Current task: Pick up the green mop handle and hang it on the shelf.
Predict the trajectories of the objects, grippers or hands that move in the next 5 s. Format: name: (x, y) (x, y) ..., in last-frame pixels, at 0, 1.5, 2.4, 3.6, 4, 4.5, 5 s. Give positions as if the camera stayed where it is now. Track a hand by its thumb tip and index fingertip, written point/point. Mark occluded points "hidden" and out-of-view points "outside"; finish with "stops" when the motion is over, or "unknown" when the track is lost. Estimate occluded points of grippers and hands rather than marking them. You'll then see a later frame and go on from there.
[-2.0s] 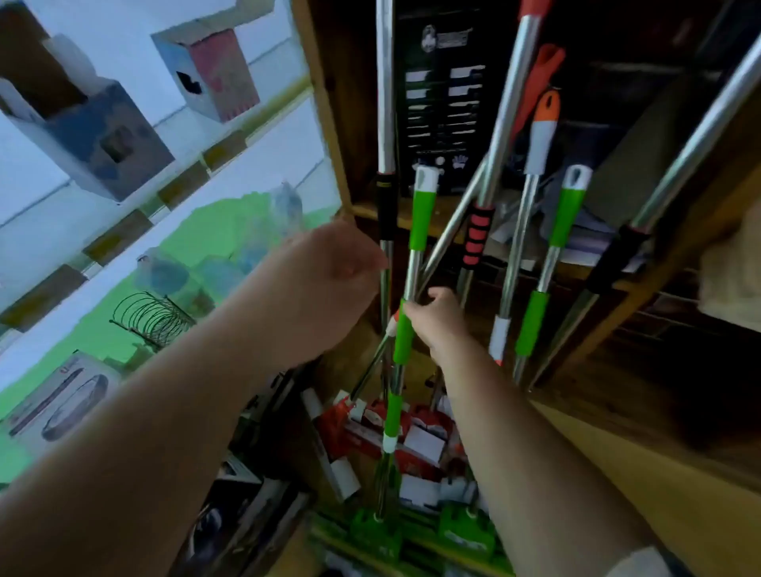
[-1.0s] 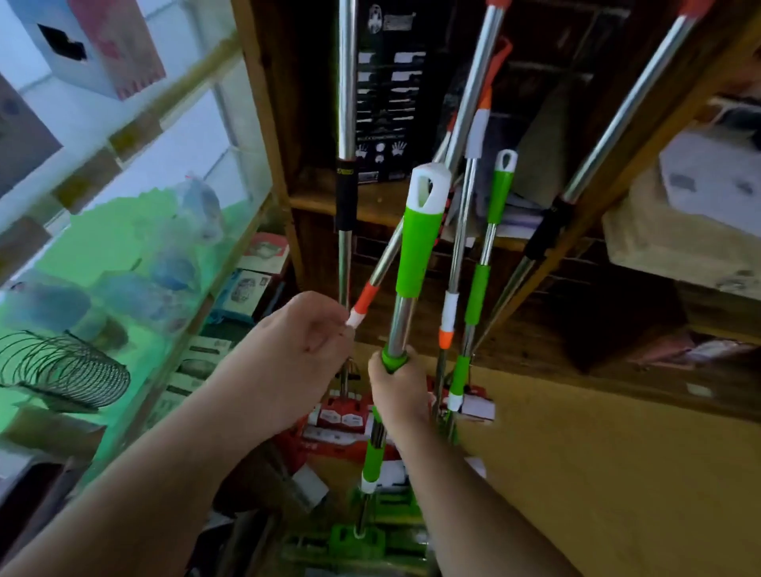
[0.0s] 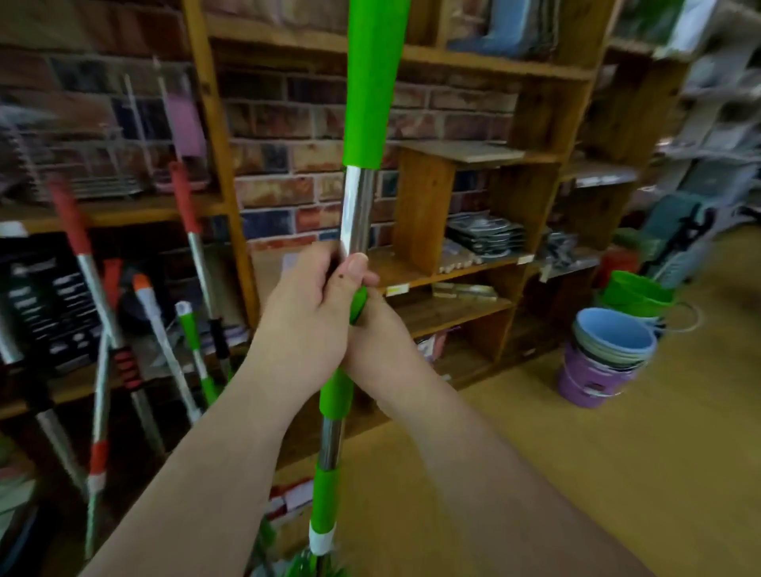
green mop with white-tipped handle: (340, 371) outside outside outside outside outside outside
left hand: (356, 255)/(370, 266) outside outside unknown
right hand: (310, 304)/(308, 289) outside outside unknown

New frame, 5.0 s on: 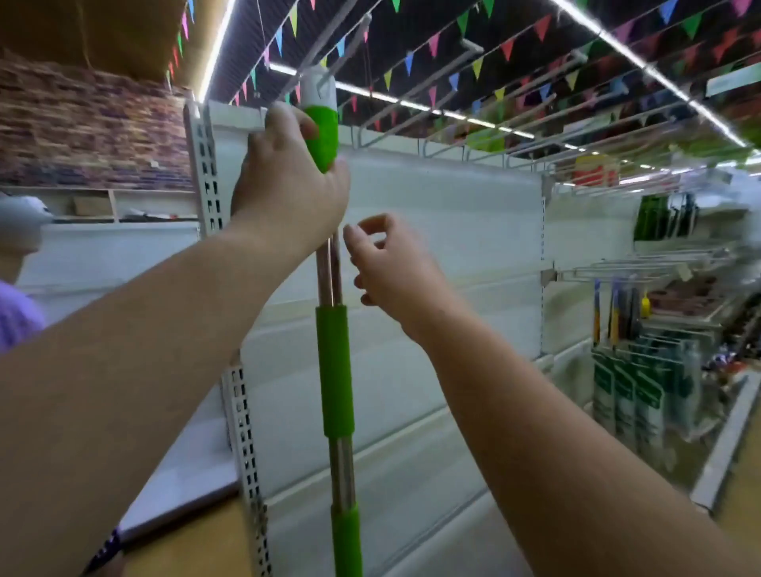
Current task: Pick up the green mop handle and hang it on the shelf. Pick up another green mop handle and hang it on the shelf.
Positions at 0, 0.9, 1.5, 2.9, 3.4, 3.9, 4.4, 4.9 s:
green mop with white-tipped handle: (335, 371) (318, 514) stops
left hand: (339, 152)/(306, 130) (644, 528)/(669, 542) unknown
right hand: (343, 227)/(348, 237) outside/(596, 567) unknown

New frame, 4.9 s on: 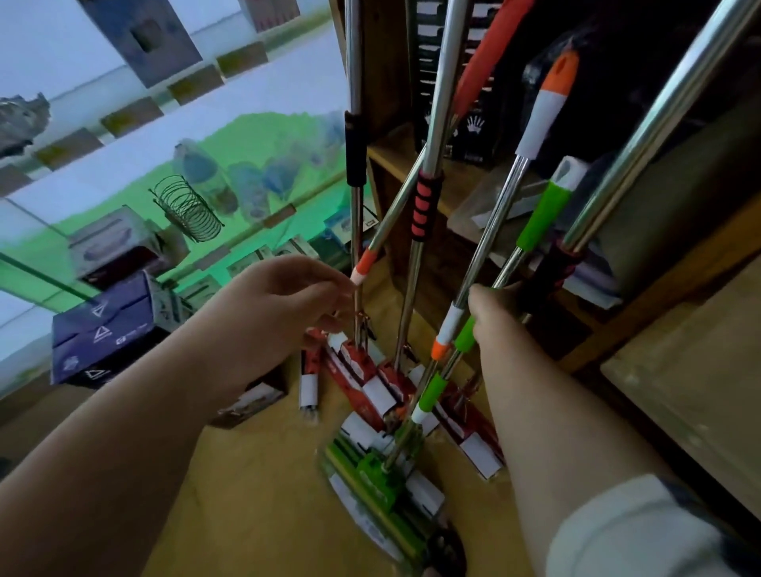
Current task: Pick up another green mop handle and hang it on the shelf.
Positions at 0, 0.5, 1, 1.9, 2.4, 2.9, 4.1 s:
green mop with white-tipped handle: (472, 326) (450, 331) (379, 401) hidden hidden hidden hidden
left hand: (338, 288)/(360, 293) (331, 278)/(352, 279) (402, 302)/(392, 265) unknown
right hand: (473, 295)/(513, 288) (459, 277)/(471, 289) (361, 337)/(365, 355) unknown

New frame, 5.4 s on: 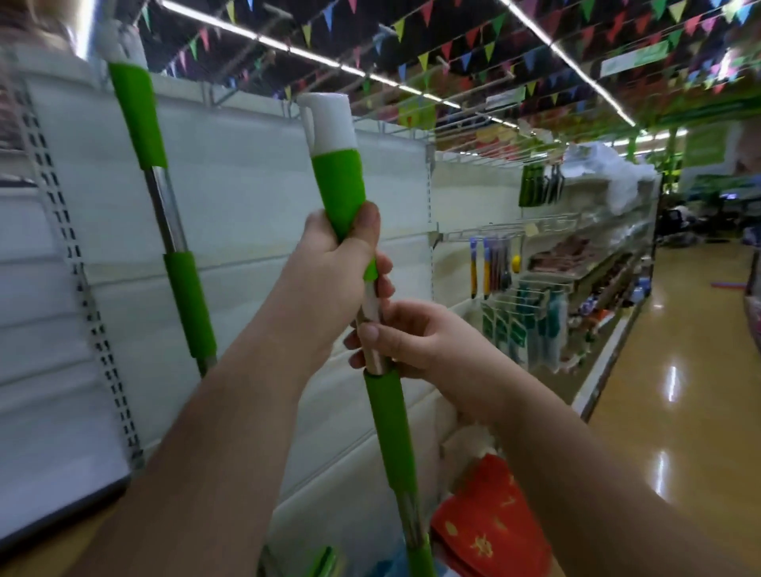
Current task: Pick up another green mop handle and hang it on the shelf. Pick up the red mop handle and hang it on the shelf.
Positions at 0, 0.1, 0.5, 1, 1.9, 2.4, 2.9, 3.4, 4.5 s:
green mop with white-tipped handle: (391, 431) (380, 410) (327, 358) (251, 326) (221, 297) (215, 293) (194, 303) (207, 297) hidden
left hand: (367, 204)/(370, 219) (356, 188)/(358, 205) (298, 159)/(279, 150) (235, 106)/(191, 83) (195, 91)/(158, 70) (197, 93)/(164, 81) (182, 122)/(149, 116) (141, 175)/(135, 167) unknown
right hand: (365, 335)/(356, 329) (355, 311)/(344, 312) (301, 242)/(277, 249) (213, 194)/(174, 181) (183, 169)/(144, 157) (186, 170)/(147, 169) (166, 189)/(155, 197) (175, 231)/(160, 213) unknown

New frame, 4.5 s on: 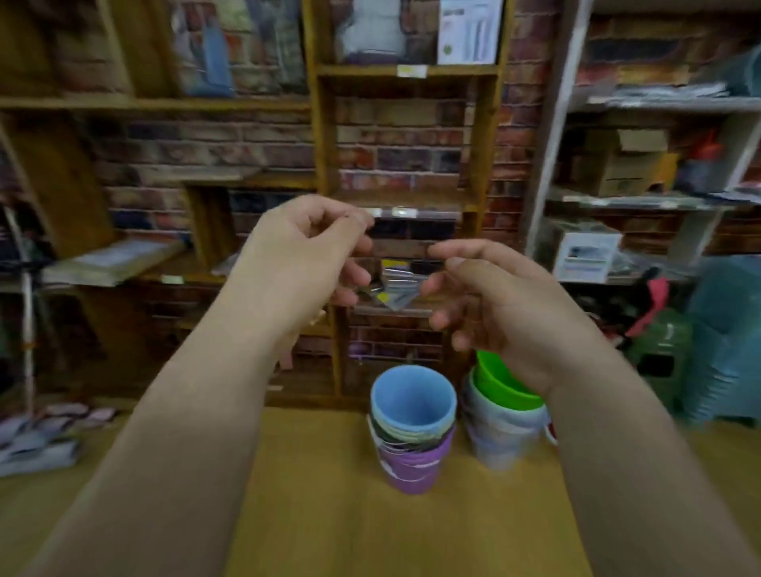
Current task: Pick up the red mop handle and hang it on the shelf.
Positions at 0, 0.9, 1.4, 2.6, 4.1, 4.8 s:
red-handled mop with black grip: hidden (36, 268) (36, 268) (30, 270) (41, 275) (90, 336)
left hand: (356, 210)/(371, 217) (5, 184)/(15, 190) outside outside outside (45, 180)/(35, 180)
right hand: (448, 261)/(431, 251) (93, 216)/(80, 213) (51, 208)/(41, 205) (1, 204)/(18, 204) outside/(5, 192) (28, 188)/(41, 204)

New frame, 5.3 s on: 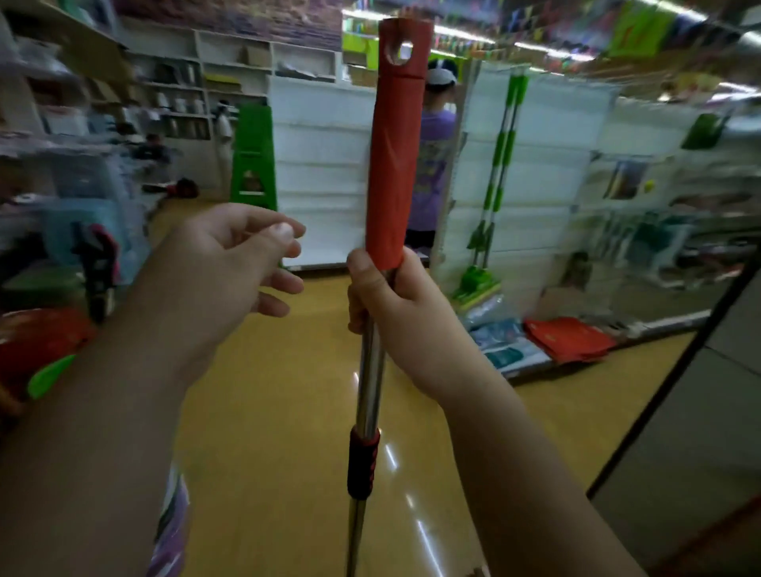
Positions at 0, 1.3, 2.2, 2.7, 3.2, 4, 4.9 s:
red-handled mop with black grip: (363, 463) (537, 231) (586, 178) (596, 157) (588, 159) (568, 162) hidden
left hand: (278, 220)/(297, 220) (552, 174)/(556, 175) (599, 125)/(598, 128) (614, 103)/(609, 105) (601, 89)/(597, 97) (579, 94)/(573, 100) (520, 157)/(516, 160)
right hand: (347, 255)/(349, 276) (563, 177)/(563, 183) (585, 145)/(581, 150) (597, 119)/(593, 120) (586, 107)/(582, 112) (567, 108)/(562, 113) (524, 156)/(525, 156)

